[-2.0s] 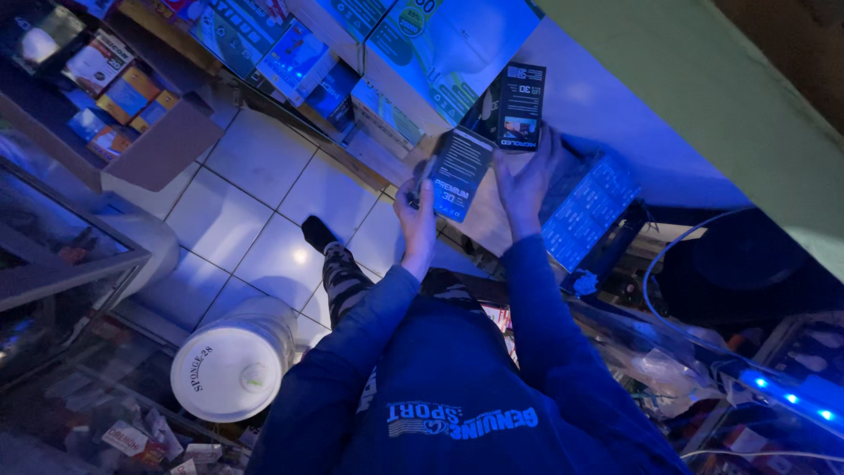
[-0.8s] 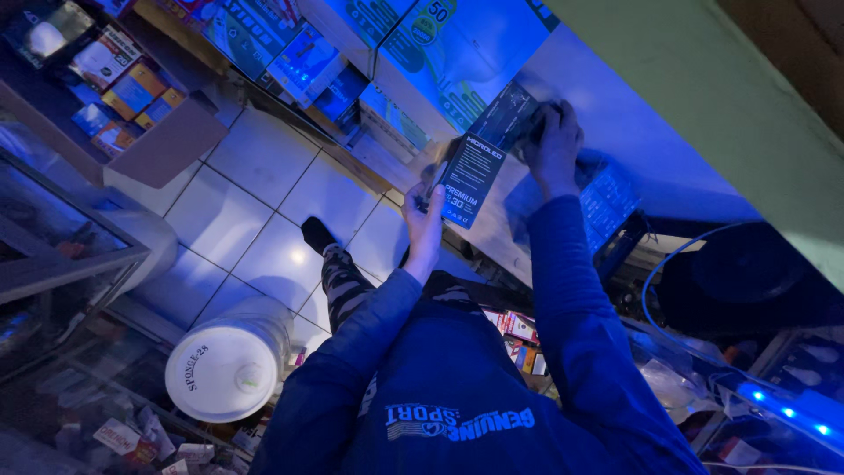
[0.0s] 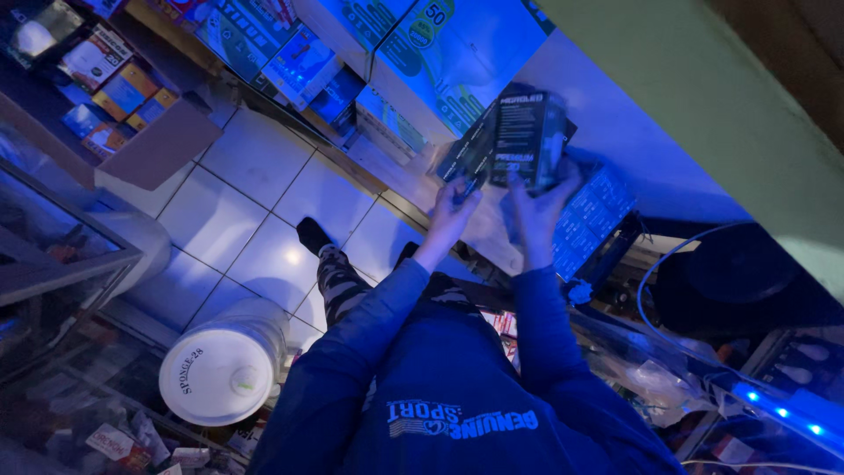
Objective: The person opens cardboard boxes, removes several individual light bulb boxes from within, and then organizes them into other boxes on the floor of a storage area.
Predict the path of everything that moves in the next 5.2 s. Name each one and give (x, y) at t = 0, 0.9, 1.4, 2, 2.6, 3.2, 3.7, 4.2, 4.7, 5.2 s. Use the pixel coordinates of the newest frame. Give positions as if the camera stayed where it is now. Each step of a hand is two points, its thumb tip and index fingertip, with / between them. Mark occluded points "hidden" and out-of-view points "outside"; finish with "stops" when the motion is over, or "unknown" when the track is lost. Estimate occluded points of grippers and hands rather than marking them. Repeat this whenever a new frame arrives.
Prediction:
black Microled 30W bulb box: (527, 139) (509, 146) (535, 134) (529, 99) (523, 102) (481, 198) hidden hidden hidden hidden
large dark Microled 40W bulb box: (44, 32) (44, 32) (44, 32) (44, 32) (44, 32) (44, 32) (44, 32) (44, 32) (44, 32) outside
left hand: (477, 194)/(463, 180) (509, 181)/(487, 141) (504, 187)/(475, 136) (495, 189)/(471, 151) (500, 184)/(487, 148) (370, 243)/(373, 230) (186, 226)/(189, 216) (72, 186)/(69, 180) outside outside
right hand: (514, 174)/(567, 157) (503, 201)/(544, 174) (536, 152)/(599, 116) (515, 122)/(580, 82) (507, 131)/(568, 99) (359, 247)/(356, 233) (179, 232)/(174, 218) (66, 126)/(66, 104) outside outside

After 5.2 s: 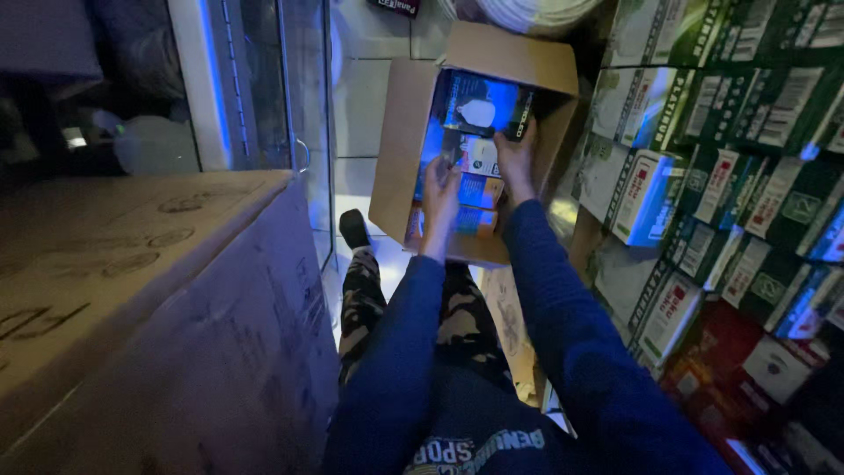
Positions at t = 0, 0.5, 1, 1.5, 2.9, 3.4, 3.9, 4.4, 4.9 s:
large dark Microled 40W bulb box: (485, 107) (484, 118) (486, 143) (498, 169) (695, 381) (689, 372) (653, 378) (628, 455) outside
left hand: (456, 169)/(442, 154) (465, 147)/(433, 123) (457, 195)/(419, 167) (471, 253)/(435, 225) outside/(713, 463) outside/(706, 465) outside/(671, 454) outside outside
right hand: (495, 131)/(531, 112) (502, 147)/(530, 131) (521, 188)/(531, 182) (574, 228)/(539, 211) outside outside outside outside outside

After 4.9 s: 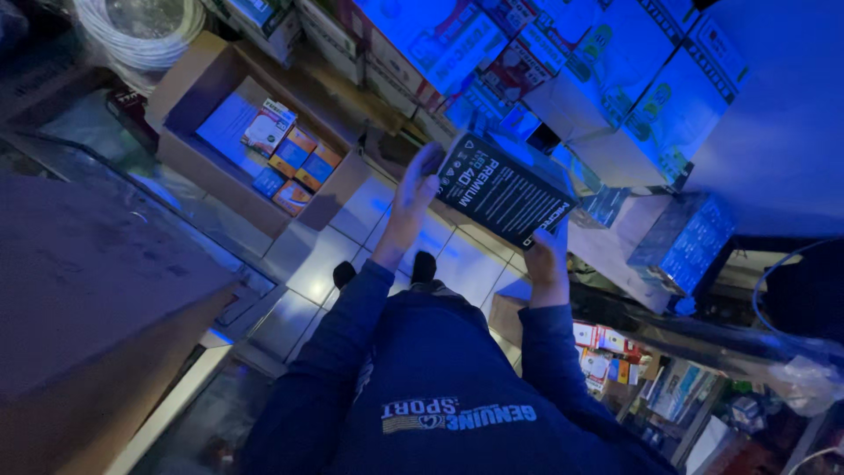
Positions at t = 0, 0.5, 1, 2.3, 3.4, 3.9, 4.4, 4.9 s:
large dark Microled 40W bulb box: (505, 191) (554, 159) (536, 124) (545, 116) (552, 147) (659, 109) (658, 88) (686, 57)
red and white Yusicom 30W bulb box: (429, 37) (429, 37) (429, 37) (412, 28) (413, 76) (427, 102) (508, 114) (509, 115)
left hand: (440, 182)/(437, 147) (458, 170)/(435, 143) (454, 127)/(409, 93) (446, 86)/(419, 73) (428, 160)/(434, 133) (443, 180)/(441, 147) (504, 184)/(496, 132) (500, 186)/(494, 132)
right hand: (538, 234)/(549, 192) (538, 223)/(614, 173) (522, 190)/(593, 138) (527, 179)/(580, 147) (547, 208)/(556, 179) (597, 176)/(606, 157) (603, 161)/(579, 142) (588, 128)/(562, 107)

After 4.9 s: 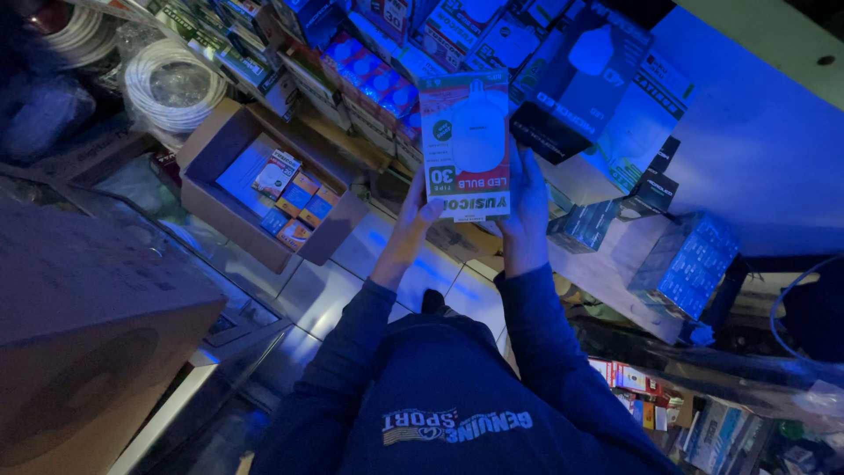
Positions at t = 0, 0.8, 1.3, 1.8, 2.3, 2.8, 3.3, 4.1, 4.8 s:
red and white Yusicom 30W bulb box: (467, 145) (486, 215) (568, 185) (576, 122) (570, 109) (592, 78) (584, 118) stops
left hand: (436, 206)/(437, 159) (444, 259)/(450, 192) (524, 240)/(518, 178) (537, 200)/(519, 138) (539, 181)/(508, 119) (557, 151)/(530, 86) (561, 171)/(537, 108) (447, 230)/(419, 189) (308, 302)/(281, 270)
right hand: (530, 151)/(504, 133) (494, 298)/(508, 225) (586, 272)/(565, 232) (610, 181)/(569, 159) (573, 172)/(571, 145) (584, 149)/(599, 124) (586, 161)/(587, 138) (530, 195)/(513, 169) (359, 240)/(350, 225)

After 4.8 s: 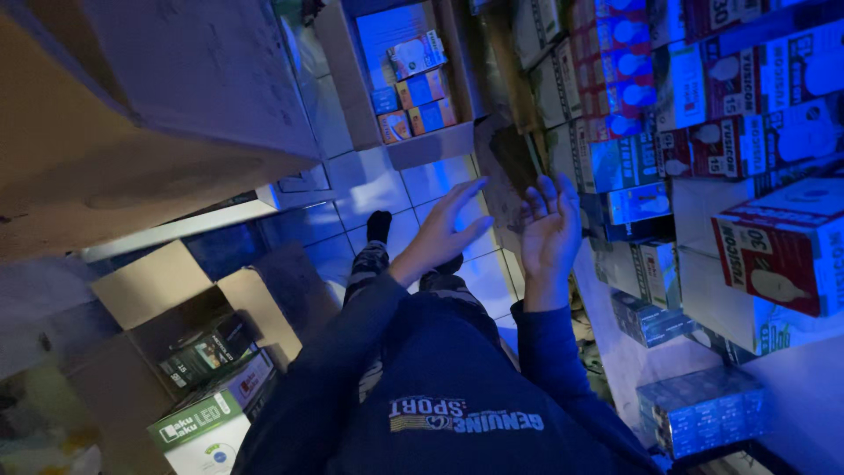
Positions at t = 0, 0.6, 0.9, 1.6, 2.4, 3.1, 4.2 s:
open cardboard carton of bulb boxes: (185, 363) (185, 363) (185, 363) (185, 363) (185, 363) (139, 432) (237, 391)
left hand: (490, 222)/(484, 177) (321, 229)/(307, 206) (418, 206)/(407, 166) (377, 244)/(361, 205) (221, 371)/(187, 341) (195, 434)/(160, 399) (169, 425)/(146, 418)
right hand: (567, 199)/(560, 177) (541, 189)/(537, 169) (495, 184)/(492, 156) (446, 208)/(447, 179) (259, 345)/(257, 311) (266, 406)/(262, 400) (333, 392)/(334, 386)

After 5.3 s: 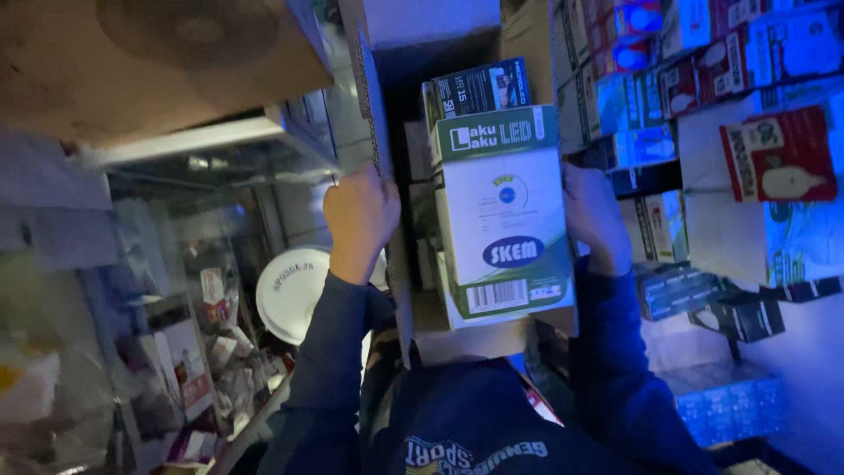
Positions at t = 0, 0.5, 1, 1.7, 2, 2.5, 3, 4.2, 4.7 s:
open cardboard carton of bulb boxes: (468, 185) (514, 129) (541, 108) (554, 37) outside outside outside outside outside
green and white Laku LED bulb box: (504, 211) (504, 211) (504, 211) (504, 211) (504, 211) (504, 211) (504, 211) outside outside
left hand: (388, 179)/(375, 182) (431, 135)/(419, 138) (452, 93)/(436, 100) outside outside outside outside outside outside
right hand: (542, 180)/(546, 174) (609, 143)/(606, 132) (650, 109)/(644, 92) outside outside outside outside outside outside

